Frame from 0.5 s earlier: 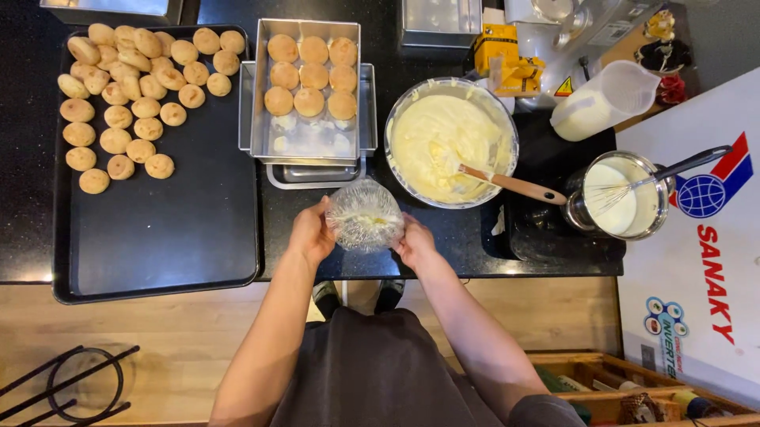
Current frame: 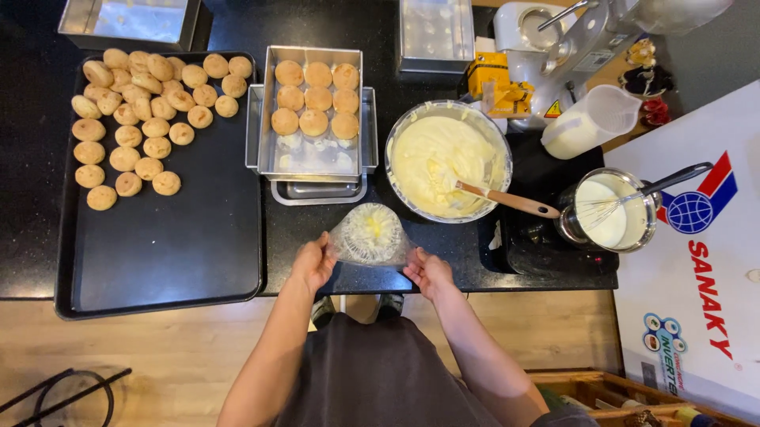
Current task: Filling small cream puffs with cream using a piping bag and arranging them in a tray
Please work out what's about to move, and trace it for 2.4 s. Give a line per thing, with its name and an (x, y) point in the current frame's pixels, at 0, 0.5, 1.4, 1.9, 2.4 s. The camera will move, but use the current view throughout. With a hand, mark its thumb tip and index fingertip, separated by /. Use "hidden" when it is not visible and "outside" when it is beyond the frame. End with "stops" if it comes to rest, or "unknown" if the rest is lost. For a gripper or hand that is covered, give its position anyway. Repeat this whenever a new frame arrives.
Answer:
clear plastic piping bag draped over a cup: (369, 235) (369, 238) (430, 252) (426, 251) (432, 254)
wooden-handled spatula: (496, 197) (495, 195) (503, 210) (510, 139) (476, 218)
left hand: (325, 234)/(329, 236) (344, 269)/(332, 231) (433, 259)/(403, 200) (427, 264)/(400, 197) (436, 295)/(446, 239)
right hand: (418, 246)/(413, 251) (533, 197)/(558, 197) (513, 188)/(557, 202) (523, 141)/(554, 140) (488, 214)/(505, 237)

